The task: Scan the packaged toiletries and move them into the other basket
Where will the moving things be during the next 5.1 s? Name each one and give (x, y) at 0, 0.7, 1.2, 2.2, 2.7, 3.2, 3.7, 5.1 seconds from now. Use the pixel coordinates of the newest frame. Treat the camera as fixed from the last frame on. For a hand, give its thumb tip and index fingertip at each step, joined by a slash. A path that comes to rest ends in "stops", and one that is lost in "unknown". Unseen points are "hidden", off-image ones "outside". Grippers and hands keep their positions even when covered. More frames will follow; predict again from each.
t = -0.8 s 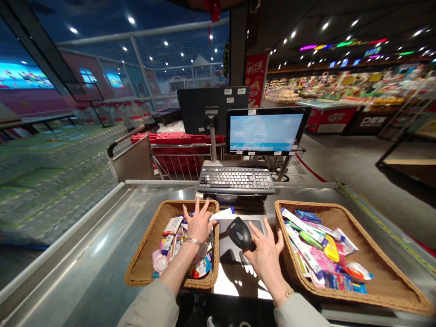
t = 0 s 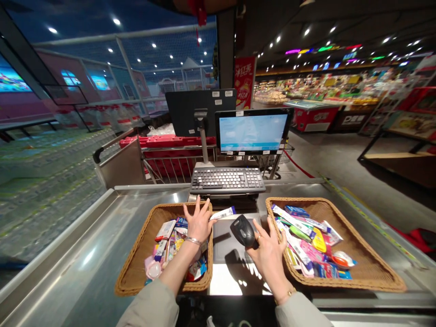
black barcode scanner: (243, 231) (267, 233) (286, 235) (330, 242) (328, 241) (292, 228) (265, 225) (228, 230)
white and blue toothbrush pack: (223, 213) (243, 211) (259, 210) (292, 215) (297, 219) (286, 216) (286, 216) hidden
left hand: (215, 219)/(213, 218) (236, 216)/(234, 213) (254, 212)/(252, 210) (288, 211)/(288, 210) (294, 212)/(295, 198) (263, 210)/(263, 195) (238, 216)/(237, 201) (191, 229)/(192, 216)
right hand: (252, 243)/(248, 234) (277, 248)/(272, 240) (292, 246)/(291, 240) (334, 254)/(334, 250) (331, 251)/(332, 248) (297, 239)/(297, 237) (270, 237)/(268, 232) (235, 240)/(234, 239)

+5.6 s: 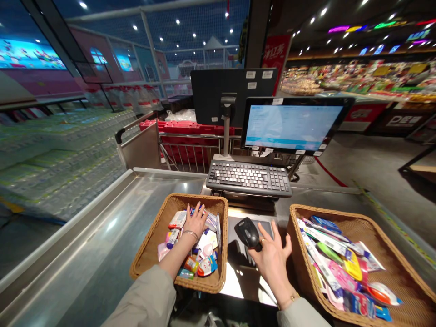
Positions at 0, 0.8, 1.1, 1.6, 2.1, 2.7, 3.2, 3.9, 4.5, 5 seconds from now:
black barcode scanner: (247, 233) (247, 233) (247, 234) (245, 235) (244, 237) (242, 237) (243, 236) (247, 235) (254, 235) (258, 238)
white and blue toothbrush pack: hidden hidden hidden (194, 236) (197, 244) (199, 242) (200, 239) (214, 223) (231, 216) (237, 217)
left hand: (207, 224)/(209, 213) (201, 218)/(204, 221) (195, 219)/(198, 222) (185, 234)/(185, 236) (186, 238)/(187, 236) (191, 242)/(194, 243) (192, 243)/(196, 242) (207, 231)/(205, 228) (224, 223)/(222, 221) (229, 223)/(229, 220)
right hand: (253, 244)/(253, 244) (254, 244)/(253, 242) (254, 246)/(253, 243) (251, 248)/(250, 243) (251, 248)/(250, 246) (250, 249)/(249, 248) (250, 247)/(249, 245) (254, 247)/(253, 243) (263, 251)/(260, 247) (267, 255)/(264, 250)

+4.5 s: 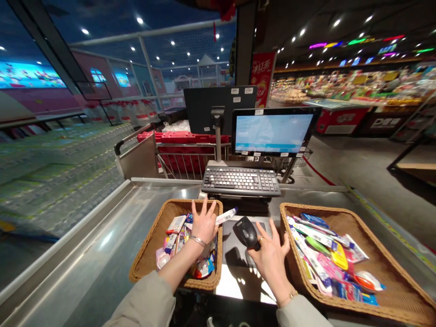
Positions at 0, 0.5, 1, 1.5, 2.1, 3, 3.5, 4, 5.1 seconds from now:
black barcode scanner: (245, 232) (248, 234) (249, 235) (251, 235) (254, 235) (288, 241) (309, 245) (332, 251) (370, 269)
white and blue toothbrush pack: (225, 216) (230, 216) (233, 216) (235, 214) (236, 214) (261, 214) (275, 215) (293, 215) (327, 225)
left hand: (218, 223)/(217, 222) (223, 223)/(223, 220) (226, 223)/(226, 219) (228, 222)/(227, 219) (229, 222)/(229, 219) (254, 221)/(253, 219) (269, 220)/(268, 218) (289, 220)/(287, 217) (325, 216)/(328, 211)
right hand: (253, 245)/(251, 242) (257, 248)/(254, 245) (259, 248)/(255, 244) (260, 248)/(256, 245) (263, 250)/(259, 244) (295, 255)/(293, 248) (313, 257)/(314, 253) (334, 263)/(338, 259) (373, 283)/(375, 279)

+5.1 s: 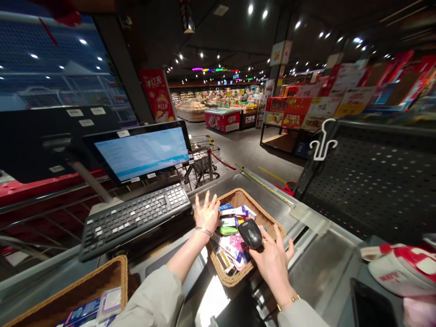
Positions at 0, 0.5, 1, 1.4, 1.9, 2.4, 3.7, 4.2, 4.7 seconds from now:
black barcode scanner: (251, 234) (241, 233) (220, 240) (198, 252) (172, 270) (165, 277) (171, 274) (169, 278) (163, 282)
small lilac box with white label: (110, 303) (110, 303) (110, 303) (110, 303) (110, 303) (110, 303) (110, 303) (96, 325) (84, 318)
left hand: (221, 210)/(222, 204) (214, 216)/(213, 207) (193, 233)/(191, 220) (166, 254)/(164, 238) (118, 293)/(117, 274) (96, 317)/(99, 298) (116, 324)/(107, 300) outside/(89, 320) outside/(74, 317)
right hand: (254, 245)/(255, 239) (243, 244)/(245, 240) (223, 250)/(225, 245) (203, 262)/(204, 256) (180, 282)/(180, 276) (172, 289)/(174, 284) (179, 285)/(180, 281) (177, 289)/(177, 284) (172, 292)/(172, 285)

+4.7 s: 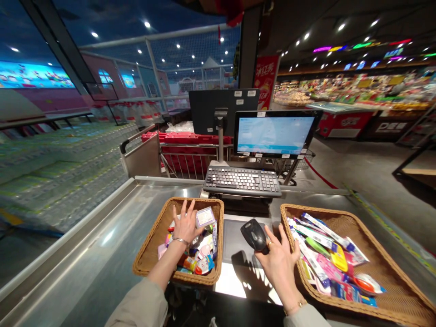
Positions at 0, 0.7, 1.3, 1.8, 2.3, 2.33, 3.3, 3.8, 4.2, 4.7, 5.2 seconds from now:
black barcode scanner: (253, 234) (254, 235) (257, 237) (257, 238) (258, 238) (258, 238) (269, 237) (287, 241) (302, 246) (326, 253) (357, 265)
small lilac box with white label: (205, 216) (217, 211) (229, 212) (235, 213) (236, 213) (236, 213) (243, 212) (258, 212) (272, 213) (290, 216) (308, 220)
left hand: (203, 225)/(199, 212) (214, 220)/(207, 205) (228, 223)/(221, 206) (232, 224)/(227, 206) (233, 223)/(228, 206) (233, 223)/(228, 206) (240, 221)/(235, 204) (254, 221)/(250, 204) (266, 222)/(263, 204) (284, 223)/(281, 205) (300, 226)/(301, 209)
right hand: (260, 246)/(259, 242) (262, 250)/(260, 243) (266, 253)/(263, 245) (267, 254)/(263, 244) (267, 254)/(263, 243) (267, 254)/(263, 243) (277, 254)/(274, 246) (292, 255)/(292, 247) (306, 259)/(307, 250) (327, 263)/(332, 259) (357, 277)/(359, 273)

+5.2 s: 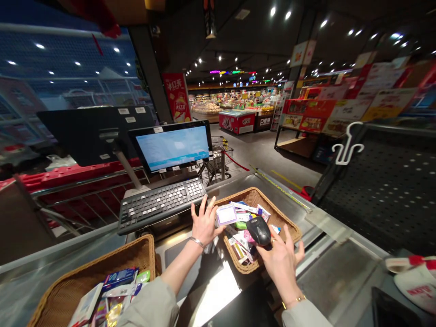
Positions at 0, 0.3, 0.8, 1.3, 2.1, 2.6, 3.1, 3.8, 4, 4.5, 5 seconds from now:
black barcode scanner: (259, 231) (268, 230) (276, 232) (249, 225) (199, 242) (185, 253) (181, 257) stops
small lilac box with white label: (225, 214) (235, 215) (245, 216) (245, 216) hidden hidden hidden hidden hidden hidden hidden
left hand: (222, 222)/(219, 207) (230, 222)/(229, 206) (245, 216)/(245, 200) (219, 217)/(215, 201) (163, 254)/(155, 235) (123, 287)/(115, 268) (97, 310)/(91, 289) outside/(74, 314) outside/(77, 313) (77, 307)/(91, 295) (87, 323)/(93, 300)
right hand: (260, 240)/(262, 235) (268, 239)/(270, 237) (275, 241)/(278, 239) (249, 234)/(252, 230) (203, 252)/(204, 246) (190, 263)/(191, 259) (185, 268)/(187, 263) (179, 267)/(183, 263) stops

